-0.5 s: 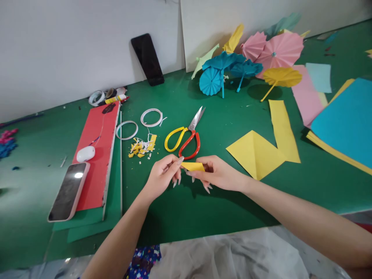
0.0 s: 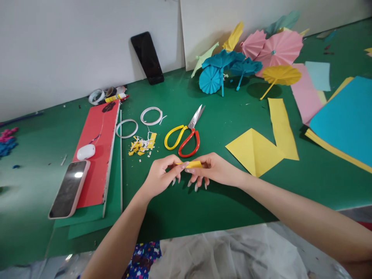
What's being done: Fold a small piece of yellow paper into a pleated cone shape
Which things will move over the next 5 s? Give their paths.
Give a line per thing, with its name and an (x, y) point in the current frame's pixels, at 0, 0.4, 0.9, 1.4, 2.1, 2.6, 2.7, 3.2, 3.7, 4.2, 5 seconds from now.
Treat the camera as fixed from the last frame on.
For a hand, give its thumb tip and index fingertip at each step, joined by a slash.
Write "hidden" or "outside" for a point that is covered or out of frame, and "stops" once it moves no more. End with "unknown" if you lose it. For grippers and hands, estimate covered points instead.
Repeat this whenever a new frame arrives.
small folded yellow paper cone: (194, 164) (194, 168) (194, 170) (194, 165) (200, 177) (196, 174) (196, 173) (195, 166) (193, 158) stops
left hand: (187, 166)/(181, 173) (189, 170)/(186, 177) (187, 166)/(184, 179) (185, 160)/(182, 174) (191, 168)/(183, 182) (191, 169)/(183, 184) (190, 168)/(182, 184) (181, 159)/(178, 174) (178, 157)/(178, 165) (182, 165)/(194, 153) (182, 167)/(199, 155)
right hand: (185, 172)/(187, 175) (186, 175)/(193, 177) (186, 178)/(195, 179) (187, 170)/(198, 174) (188, 182)/(192, 182) (186, 180)/(196, 180) (186, 180)/(195, 179) (186, 178)/(195, 175) (188, 166)/(186, 171) (188, 166)/(187, 175) (192, 164)/(191, 176)

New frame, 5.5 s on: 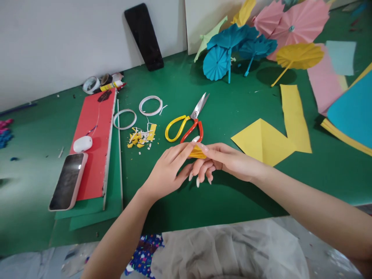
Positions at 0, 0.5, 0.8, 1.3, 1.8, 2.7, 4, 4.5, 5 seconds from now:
small folded yellow paper cone: (197, 153) (197, 151) (197, 150) (195, 154) (196, 161) (198, 159) (198, 165) (200, 169) (203, 174)
left hand: (190, 164)/(200, 143) (189, 164)/(202, 145) (186, 163)/(203, 147) (182, 161)/(194, 144) (197, 165)/(187, 177) (196, 163)/(184, 178) (196, 169)/(195, 185) (198, 173)/(196, 188) (203, 180)/(207, 192)
right hand: (199, 147)/(195, 172) (197, 152)/(196, 168) (198, 154)/(196, 169) (196, 152)/(197, 169) (191, 158)/(198, 169) (195, 173)/(199, 169) (203, 167)/(204, 183) (202, 173)/(203, 185) (200, 169)/(207, 186)

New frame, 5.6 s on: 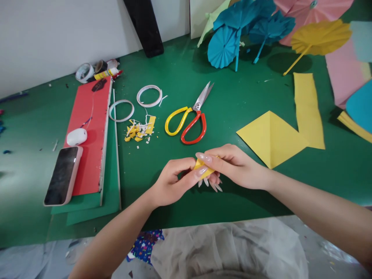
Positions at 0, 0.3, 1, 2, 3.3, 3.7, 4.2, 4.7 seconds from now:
left hand: (204, 170)/(207, 184) (201, 164)/(194, 179) (200, 164)/(195, 178) (207, 165)/(197, 175) (205, 165)/(197, 173) (203, 161)/(196, 172) (202, 160)/(190, 173) (201, 162)/(192, 177)
right hand: (199, 160)/(208, 179) (200, 154)/(207, 176) (197, 158)/(206, 174) (200, 150)/(212, 173) (199, 153)/(214, 176) (199, 152)/(207, 179) (196, 178)/(199, 183) (202, 174)/(203, 189)

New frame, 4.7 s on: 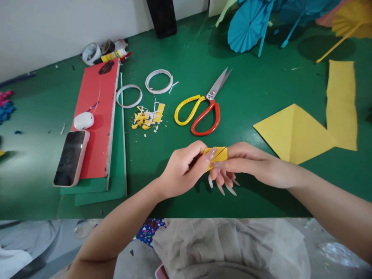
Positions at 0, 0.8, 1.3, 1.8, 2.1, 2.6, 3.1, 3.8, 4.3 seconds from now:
small folded yellow paper cone: (216, 156) (222, 151) (223, 148) (223, 149) (226, 144) (226, 146) (227, 144) (210, 151) (210, 152)
left hand: (215, 154)/(204, 168) (217, 156)/(205, 166) (216, 151)/(207, 164) (218, 152)/(205, 163) (212, 144)/(204, 161) (213, 148)/(204, 161) (209, 147)/(205, 158) (202, 138)/(196, 150) (212, 148)/(202, 151)
right hand: (215, 166)/(215, 182) (215, 138)/(223, 169) (215, 137)/(218, 162) (219, 134)/(225, 163) (223, 131)/(231, 160) (222, 133)/(231, 161) (227, 128)/(234, 161) (202, 158)/(207, 166) (199, 162)/(202, 162)

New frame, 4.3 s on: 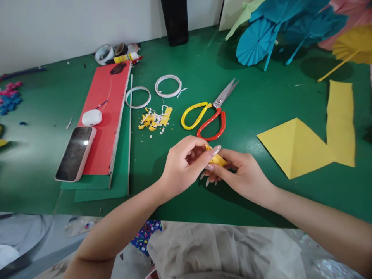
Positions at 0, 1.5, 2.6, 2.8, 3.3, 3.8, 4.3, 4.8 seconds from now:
small folded yellow paper cone: (216, 157) (213, 158) (215, 159) (214, 160) (216, 171) (203, 170) (186, 163) (183, 158)
left hand: (218, 154)/(209, 156) (207, 138)/(202, 155) (212, 145)/(198, 160) (211, 145)/(198, 162) (217, 156)/(201, 167) (203, 151)/(186, 163) (184, 144)/(169, 157) (185, 141)/(171, 155)
right hand: (205, 167)/(207, 167) (203, 169)/(212, 172) (204, 169)/(211, 170) (206, 172)/(205, 173) (208, 170)/(206, 177) (192, 168)/(199, 161) (167, 160)/(186, 150) (168, 162)/(179, 154)

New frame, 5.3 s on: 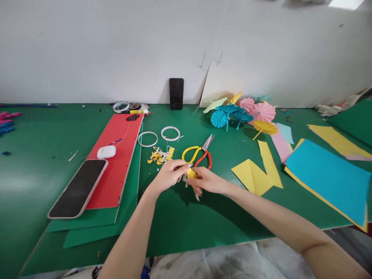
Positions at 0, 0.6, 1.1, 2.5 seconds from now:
small folded yellow paper cone: (191, 174) (197, 185) (192, 172) (198, 195)
left hand: (192, 165)/(181, 177) (196, 171)/(187, 181) (185, 160)/(177, 172) (202, 184)/(188, 192)
right hand: (183, 184)/(189, 185) (194, 183)/(188, 182) (193, 202)/(193, 203) (200, 201)/(201, 205)

